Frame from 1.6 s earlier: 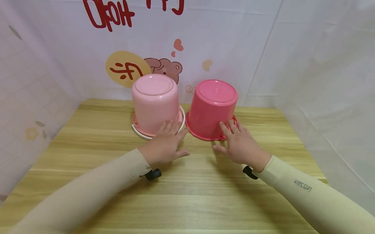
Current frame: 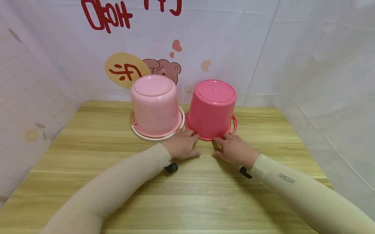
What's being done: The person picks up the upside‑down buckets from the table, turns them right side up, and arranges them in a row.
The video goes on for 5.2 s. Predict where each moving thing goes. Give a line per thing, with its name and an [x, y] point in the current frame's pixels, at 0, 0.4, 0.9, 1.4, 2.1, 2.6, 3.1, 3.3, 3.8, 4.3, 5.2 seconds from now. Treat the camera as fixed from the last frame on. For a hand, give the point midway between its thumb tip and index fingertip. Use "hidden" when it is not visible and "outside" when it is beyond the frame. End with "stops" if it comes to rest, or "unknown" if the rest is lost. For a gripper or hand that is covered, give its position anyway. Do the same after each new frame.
dark pink bucket: [211, 110] [211, 110] [211, 112] [213, 109] [215, 106] [215, 104] [216, 100] [215, 99] [216, 97] [216, 97] [216, 100]
left hand: [200, 145] [200, 145] [199, 146] [199, 139] [200, 133] [201, 130] [204, 124] [204, 122] [206, 116] [207, 114] [206, 107]
right hand: [214, 147] [213, 149] [212, 150] [213, 146] [215, 139] [218, 135] [220, 131] [220, 128] [219, 123] [223, 119] [225, 114]

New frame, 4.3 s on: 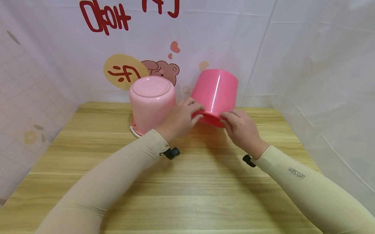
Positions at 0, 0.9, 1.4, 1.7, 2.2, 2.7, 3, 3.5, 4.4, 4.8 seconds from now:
dark pink bucket: [214, 98] [214, 101] [212, 105] [212, 108] [211, 107] [210, 110] [210, 112] [210, 114] [211, 117] [214, 118]
left hand: [205, 114] [204, 108] [204, 105] [204, 104] [201, 103] [197, 103] [197, 101] [196, 99] [195, 100] [193, 102]
right hand: [221, 119] [223, 114] [222, 111] [222, 110] [222, 108] [224, 106] [225, 103] [228, 101] [230, 98] [234, 94]

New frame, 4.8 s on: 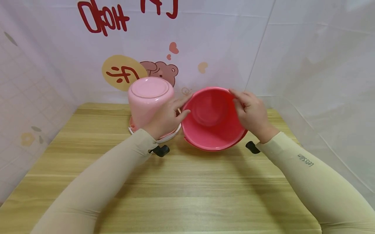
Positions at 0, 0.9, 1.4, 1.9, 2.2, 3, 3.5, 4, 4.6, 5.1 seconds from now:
dark pink bucket: [213, 118] [212, 115] [212, 112] [213, 111] [211, 109] stops
left hand: [192, 102] [191, 96] [190, 95] [189, 97] [187, 94] [194, 103] [193, 103] [195, 103] [195, 99] [197, 97]
right hand: [233, 94] [238, 94] [239, 92] [241, 92] [240, 95] [237, 100] [230, 106] [229, 106] [228, 101] [227, 100]

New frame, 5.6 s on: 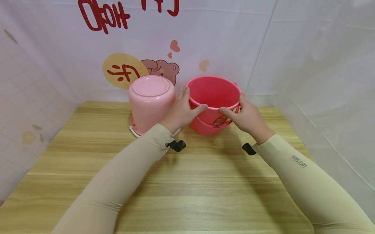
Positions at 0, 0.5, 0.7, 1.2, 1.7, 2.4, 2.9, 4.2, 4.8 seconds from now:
left hand: [198, 95] [198, 94] [199, 94] [198, 93] [198, 92] [198, 92] [196, 93] [147, 135] [143, 139]
right hand: [229, 98] [231, 96] [230, 96] [228, 94] [230, 93] [231, 93] [237, 91] [176, 130] [167, 136]

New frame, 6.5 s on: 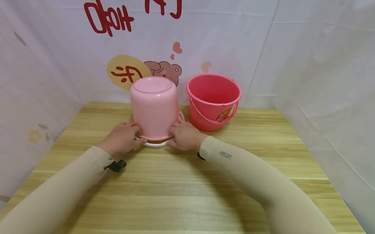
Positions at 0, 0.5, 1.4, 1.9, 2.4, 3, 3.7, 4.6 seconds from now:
light pink bucket with white handle: [155, 108] [156, 105] [155, 98] [155, 96] [155, 97] [154, 103] [154, 118] [152, 119]
left hand: [142, 140] [142, 135] [138, 127] [135, 120] [135, 117] [132, 113] [132, 109] [130, 103]
right hand: [169, 140] [170, 136] [169, 124] [170, 118] [170, 116] [169, 112] [168, 107] [168, 107]

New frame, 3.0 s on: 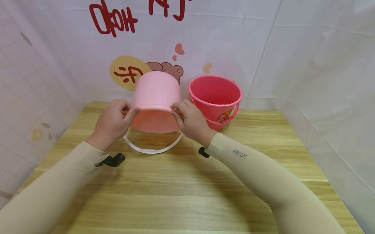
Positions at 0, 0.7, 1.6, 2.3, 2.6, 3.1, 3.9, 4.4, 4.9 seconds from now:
light pink bucket with white handle: [156, 103] [156, 118] stops
left hand: [135, 112] [134, 108] [133, 103] [130, 100] [130, 99] [129, 99] stops
right hand: [171, 112] [170, 107] [170, 107] [173, 102] [173, 102] [174, 102] [176, 99] stops

